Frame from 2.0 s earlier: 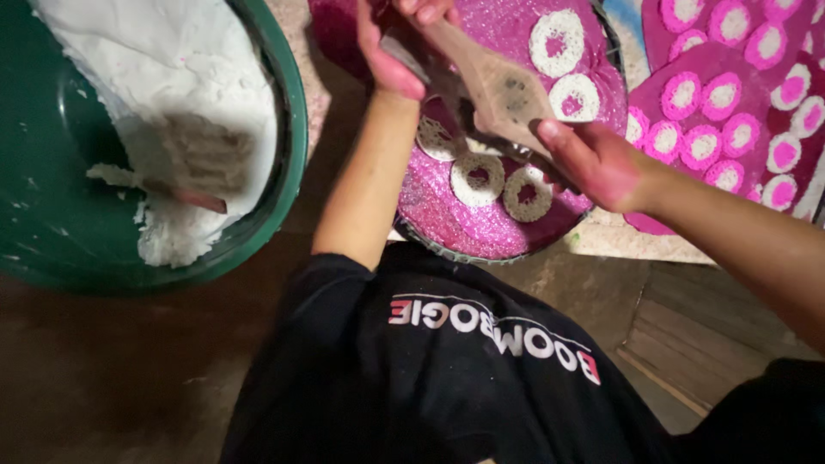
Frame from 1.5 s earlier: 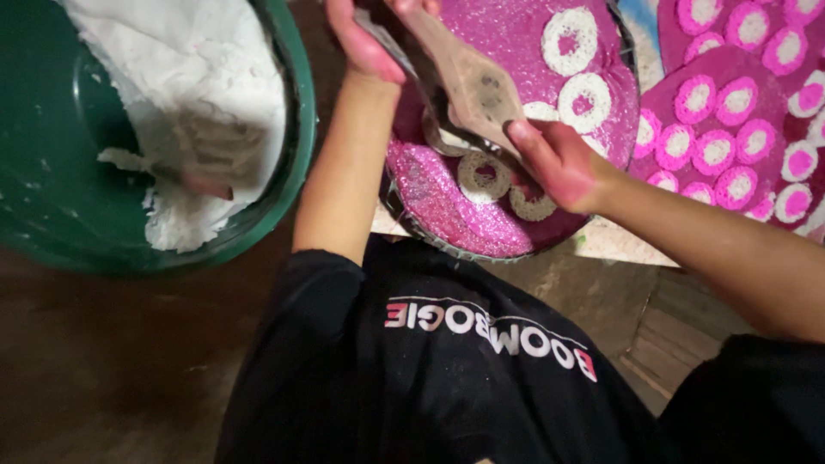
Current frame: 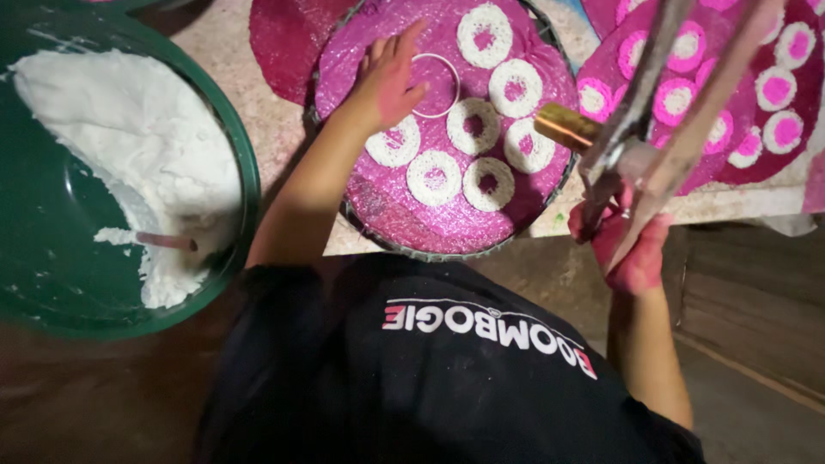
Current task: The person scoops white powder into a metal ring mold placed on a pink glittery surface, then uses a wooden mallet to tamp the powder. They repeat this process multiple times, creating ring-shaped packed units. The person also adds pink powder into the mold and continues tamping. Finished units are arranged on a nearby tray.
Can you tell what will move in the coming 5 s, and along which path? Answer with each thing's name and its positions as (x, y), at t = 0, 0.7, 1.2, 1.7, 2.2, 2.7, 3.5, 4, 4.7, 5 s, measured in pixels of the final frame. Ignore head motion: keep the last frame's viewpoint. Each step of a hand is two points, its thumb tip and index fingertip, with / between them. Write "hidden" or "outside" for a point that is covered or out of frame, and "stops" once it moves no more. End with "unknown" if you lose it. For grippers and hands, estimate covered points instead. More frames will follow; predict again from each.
wooden press with white dough and brass nozzle: (634, 157) (460, 62) (441, 56) (422, 40) (551, 28) (671, 162) (454, 274) (335, 416) outside outside
thin white ring mold: (429, 85) (422, 79) (422, 79) (422, 79) (422, 79) (418, 42) outside stops
wooden spatula with white dough: (152, 240) (152, 240) (152, 240) (152, 240) (152, 240) (152, 240) (152, 240) (152, 240) (152, 240) (64, 235)
left hand: (429, 88)/(420, 16) outside outside/(356, 1) outside (429, 59)/(422, 3) (417, 85)/outside (457, 318)/(491, 270) (290, 422)/(284, 377) outside outside
right hand: (680, 207)/(615, 197) (515, 65)/(528, 119) (490, 51)/(522, 103) (466, 49)/(475, 72) (607, 54)/(581, 106) (685, 210)/(616, 207) (518, 310)/(539, 246) (407, 414)/(419, 351) outside (124, 235)/(72, 214)

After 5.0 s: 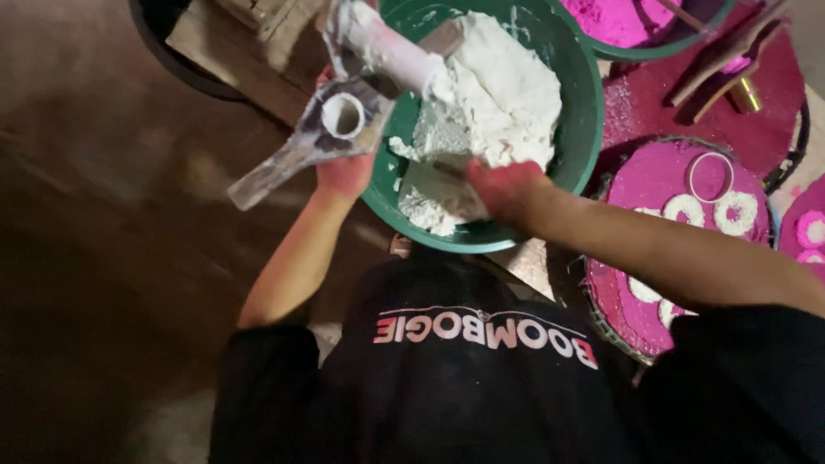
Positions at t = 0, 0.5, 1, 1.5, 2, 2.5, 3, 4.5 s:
wooden press with white dough and brass nozzle: (351, 103) (348, 105) (354, 104) (359, 94) (438, 129) (452, 135) (450, 113) (435, 88)
wooden spatula with white dough: (449, 168) (456, 148) (463, 129) (492, 184) (473, 148) (499, 164) (517, 143) (475, 201)
left hand: (384, 116)/(355, 82) (383, 112)/(355, 78) (388, 110)/(351, 70) (395, 99)/(359, 57) (459, 164)/(457, 101) (459, 148)/(467, 113) (469, 131)/(476, 78) (434, 155)/(449, 127)
right hand: (486, 202)/(469, 162) (470, 101)/(469, 95) (494, 140)/(488, 140) (536, 187)/(507, 179) (516, 153)/(502, 131) (524, 186)/(517, 162) (590, 178)/(566, 140) (543, 193)/(557, 124)

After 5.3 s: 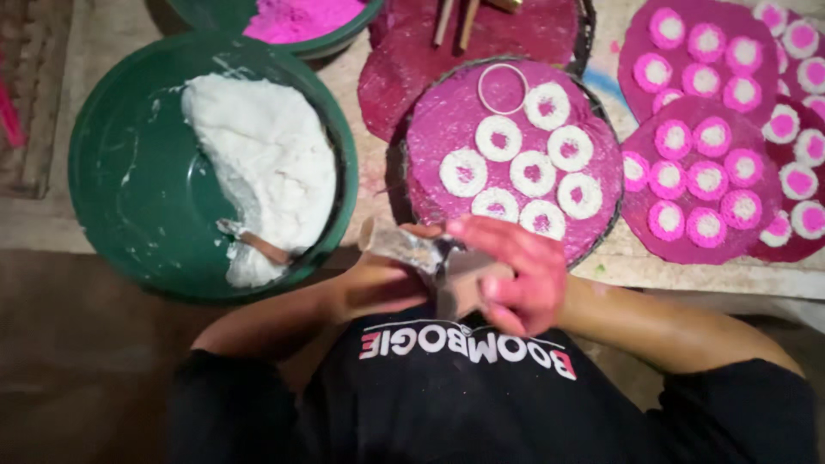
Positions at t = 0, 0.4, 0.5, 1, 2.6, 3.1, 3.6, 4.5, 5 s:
wooden press with white dough and brass nozzle: (445, 271) (536, 199) (580, 186) (663, 196) (533, 185) (521, 182) (498, 184) (706, 202) (748, 226)
thin white ring mold: (503, 89) (503, 89) (503, 89) (503, 89) (503, 89) (503, 89) (503, 89) (505, 208) (550, 246)
round tray with glittery pink liner: (509, 168) (509, 168) (509, 168) (515, 154) (560, 182) stops
left hand: (435, 292)/(463, 235) (487, 179)/(518, 137) (473, 137)/(493, 110) (415, 154)/(410, 136) (428, 119)/(455, 119) (421, 122)/(448, 129) unknown
right hand: (469, 295)/(478, 274) (567, 290)/(539, 241) (579, 285)/(573, 244) (623, 272)/(644, 217) (597, 195)/(577, 221) (575, 195)/(569, 212) (550, 202)/(542, 226) (756, 260)/(674, 238) (795, 294)/(706, 252)

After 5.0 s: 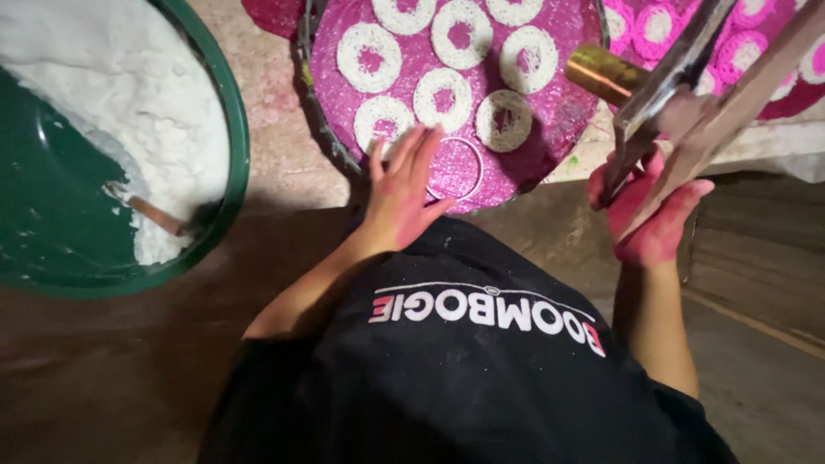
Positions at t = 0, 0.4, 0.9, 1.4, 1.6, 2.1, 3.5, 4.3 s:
wooden press with white dough and brass nozzle: (673, 113) (662, 92) (461, 77) (344, 113) (318, 119) (322, 104) outside outside
thin white ring mold: (451, 169) (368, 137) (368, 137) (368, 137) (368, 137) (368, 137) (331, 166) (316, 175)
round tray with glittery pink liner: (454, 75) (467, 72) (432, 83) (392, 92) stops
left hand: (453, 206)/(430, 134) (385, 177)/(340, 141) (311, 83)/(295, 50) (211, 50)/(252, 57) (171, 66)/(218, 76) (210, 40)/(243, 59) (361, 190)/(283, 153) (342, 196)/(285, 155)
right hand: (716, 195)/(628, 151) (701, 169)/(625, 133) (548, 101)/(499, 109) (432, 91)/(464, 129) (397, 113)/(423, 122) (402, 99)/(426, 94) outside outside

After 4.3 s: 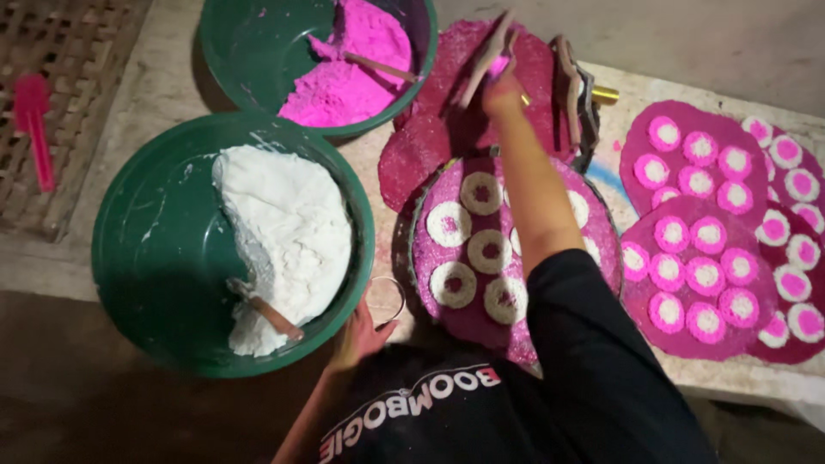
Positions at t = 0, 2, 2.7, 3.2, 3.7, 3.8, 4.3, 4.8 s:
wooden press with pink dough and brass nozzle: (496, 64) (496, 228) (477, 217) (454, 214) (485, 191) (487, 189) (482, 194) (481, 178)
left hand: (398, 323)/(366, 280) (411, 160)/(434, 182) unknown
right hand: (479, 78)/(481, 72) (544, 239)/(549, 272) (522, 232)/(517, 259) (491, 222)/(499, 248) (529, 198)/(523, 231) (529, 197)/(532, 228) (512, 205)/(518, 218) (522, 198)/(518, 218)

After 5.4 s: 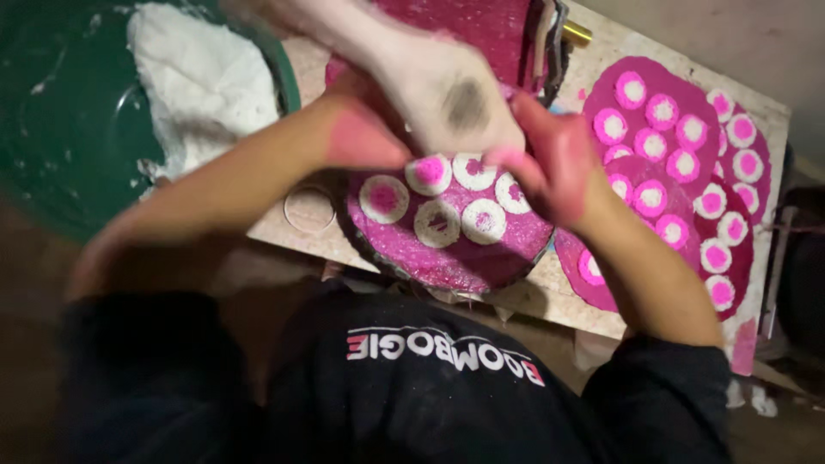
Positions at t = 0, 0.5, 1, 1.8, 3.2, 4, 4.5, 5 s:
wooden press with pink dough and brass nozzle: (445, 97) (286, 430) outside outside outside outside (66, 71) (16, 35)
wooden spatula with pink dough: hidden outside outside outside hidden outside (106, 62) (76, 36)
left hand: (451, 135)/(470, 98) (279, 412)/(294, 365) outside outside outside outside (100, 76)/(107, 58) (64, 68)/(41, 27)
right hand: (490, 171)/(515, 148) (344, 434)/(377, 366) (137, 169)/(140, 138) outside outside outside (123, 59)/(92, 45) (118, 63)/(73, 30)

